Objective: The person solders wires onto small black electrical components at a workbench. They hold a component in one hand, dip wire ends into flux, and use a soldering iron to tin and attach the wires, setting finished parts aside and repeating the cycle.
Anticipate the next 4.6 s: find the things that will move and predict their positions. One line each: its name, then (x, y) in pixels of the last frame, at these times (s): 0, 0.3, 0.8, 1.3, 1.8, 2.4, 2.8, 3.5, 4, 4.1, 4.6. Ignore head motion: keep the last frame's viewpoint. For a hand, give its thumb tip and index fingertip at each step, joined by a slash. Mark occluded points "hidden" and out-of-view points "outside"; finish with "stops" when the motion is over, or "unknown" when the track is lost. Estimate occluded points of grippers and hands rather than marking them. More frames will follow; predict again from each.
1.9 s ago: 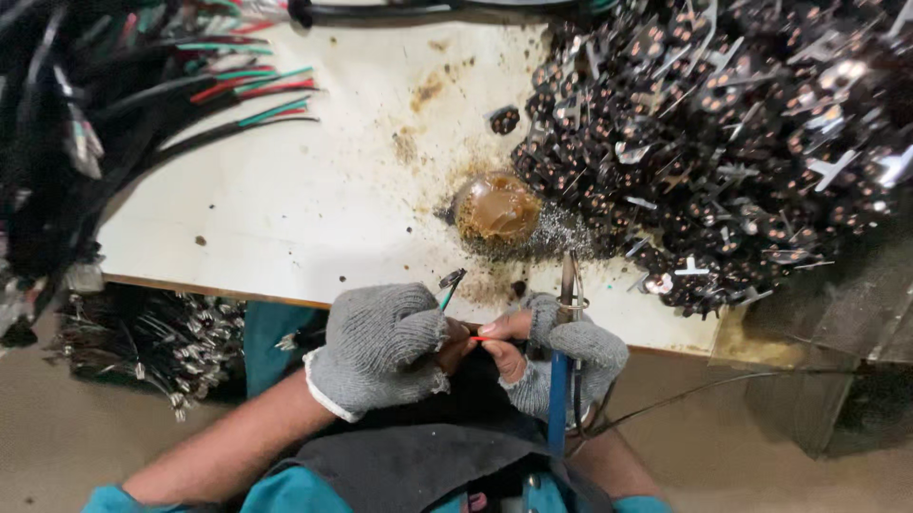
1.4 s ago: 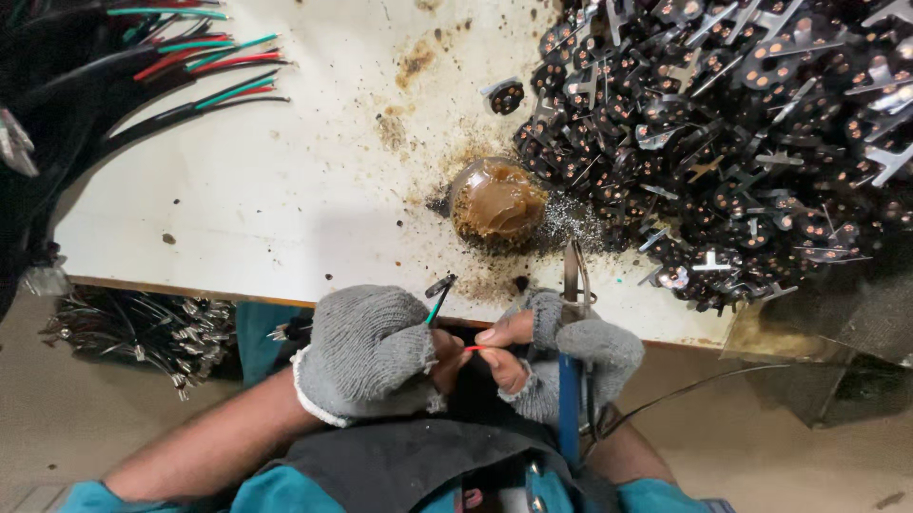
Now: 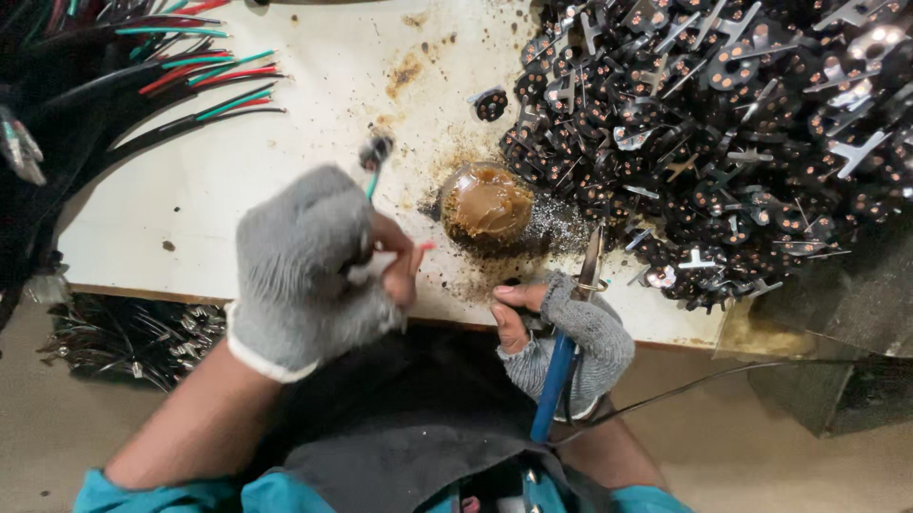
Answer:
blue-handled soldering iron: (566, 342) (565, 376) (518, 349) (523, 348) (519, 348) (532, 391) (525, 393) (533, 390) (521, 390) (519, 390) (579, 386)
black three-wire cable with attached component: (365, 242) (406, 347) (437, 321) (440, 309) (432, 313) stops
left hand: (428, 260)/(404, 254) (445, 384)/(434, 380) (448, 360)/(451, 334) (445, 322)/(437, 302) (446, 325)/(444, 298) (450, 325)/(449, 296) (449, 325)/(448, 295) (453, 319)/(448, 296) (453, 312)/(447, 297) (452, 311)/(444, 296) (451, 313)/(440, 300)
right hand: (495, 300)/(512, 289) (495, 320)/(506, 299) (481, 310)/(475, 306) (466, 318)/(478, 292) (469, 315)/(476, 291) (500, 371)/(499, 350) (500, 369)/(497, 352) (501, 373)/(501, 354) (493, 375)/(487, 353) (489, 377)/(483, 355) (537, 384)/(553, 335)

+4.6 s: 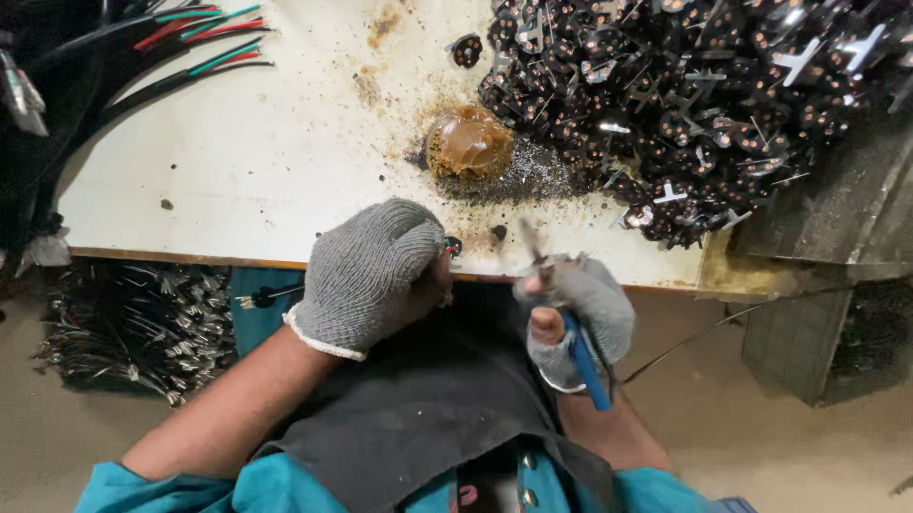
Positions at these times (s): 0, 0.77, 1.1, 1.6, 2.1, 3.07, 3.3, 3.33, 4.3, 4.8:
blue-handled soldering iron: (568, 321) (619, 264) (581, 274) (536, 258) (525, 287) (562, 283) (557, 275) (549, 269) (566, 296) (546, 319)
black three-wire cable with attached component: (425, 262) (431, 260) (430, 261) (430, 261) (432, 260) (398, 271) (421, 35) outside stops
black three-wire cable: hidden hidden hidden hidden hidden hidden hidden hidden (391, 288) (434, 309)
small round black component: hidden hidden (519, 235) (494, 223) (488, 230) (478, 235) stops
left hand: (443, 267)/(431, 253) (444, 257)/(430, 252) (443, 257)/(430, 253) (445, 261)/(433, 252) (445, 262)/(436, 249) (372, 297)/(364, 268) (506, 88)/outside (529, 156)/(581, 56) (288, 302)/(289, 293) (439, 351)/(439, 295)
right hand: (528, 320)/(541, 278) (565, 203)/(620, 195) (526, 232)/(577, 213) (499, 229)/(511, 214) (506, 254)/(516, 230) (468, 277)/(503, 227) (542, 219)/(512, 210) (546, 220)/(523, 209) (490, 296)/(518, 267) (464, 312)/(466, 303)

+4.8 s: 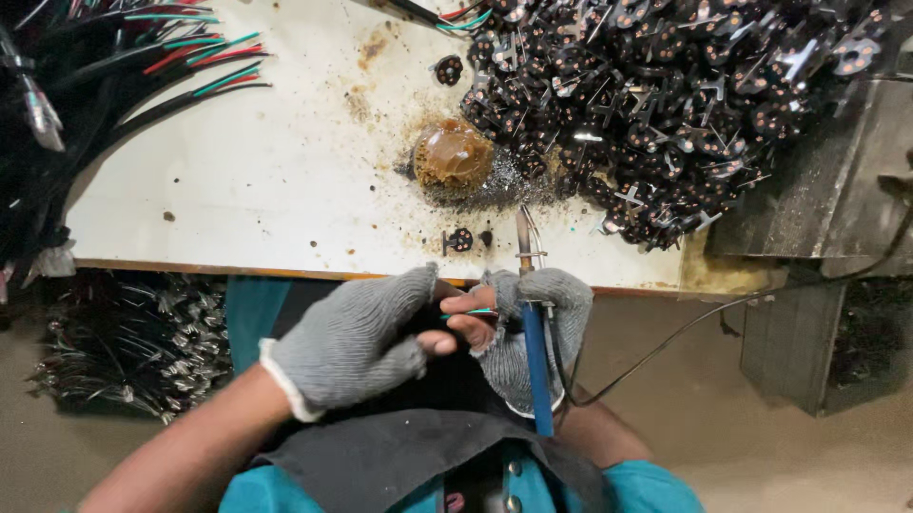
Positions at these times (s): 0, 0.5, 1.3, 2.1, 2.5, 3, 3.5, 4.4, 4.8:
blue-handled soldering iron: (534, 321) (558, 317) (539, 303) (550, 307) (545, 301) (534, 270) (507, 276) (515, 337) (510, 337)
black three-wire cable: (425, 313) (411, 304) (413, 308) (399, 302) (402, 301) (354, 177) (361, 171) (408, 264) (410, 264)
left hand: (431, 354)/(430, 300) (424, 321)/(408, 308) (426, 329)/(419, 310) (431, 317)/(430, 299) (443, 313)/(425, 296) (399, 187)/(382, 182) (404, 180)/(385, 168) (431, 276)/(421, 259) (431, 279)/(420, 254)
right hand: (455, 316)/(456, 307) (468, 302)/(491, 297) (470, 306)/(509, 265) (470, 302)/(500, 283) (468, 308)/(477, 299) (484, 245)/(493, 237) (471, 262)/(474, 248) (482, 317)/(484, 305) (482, 322)/(479, 299)

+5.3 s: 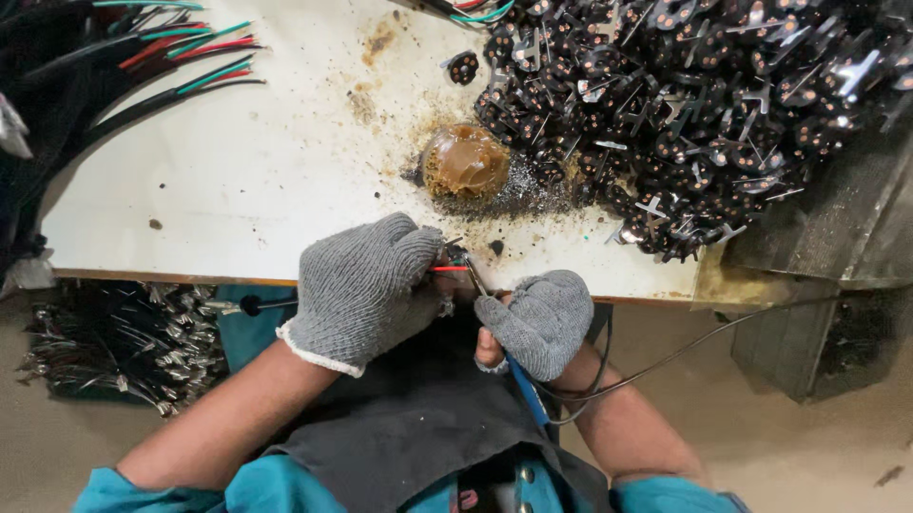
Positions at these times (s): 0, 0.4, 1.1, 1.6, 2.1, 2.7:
blue-handled soldering iron: (509, 353) (526, 348) (505, 349) (539, 297) (539, 284) (552, 304)
black three-wire cable: (418, 271) (419, 269) (420, 268) (420, 264) (423, 264) (420, 294)
left hand: (444, 285)/(424, 263) (441, 280)/(422, 263) (440, 276)/(423, 262) (445, 273)/(429, 253) (442, 276)/(428, 253) (450, 298)/(439, 294)
right hand: (491, 329)/(485, 308) (496, 329)/(497, 301) (479, 324)/(478, 311) (504, 264)/(510, 248) (451, 284)/(488, 255) (468, 290)/(493, 280)

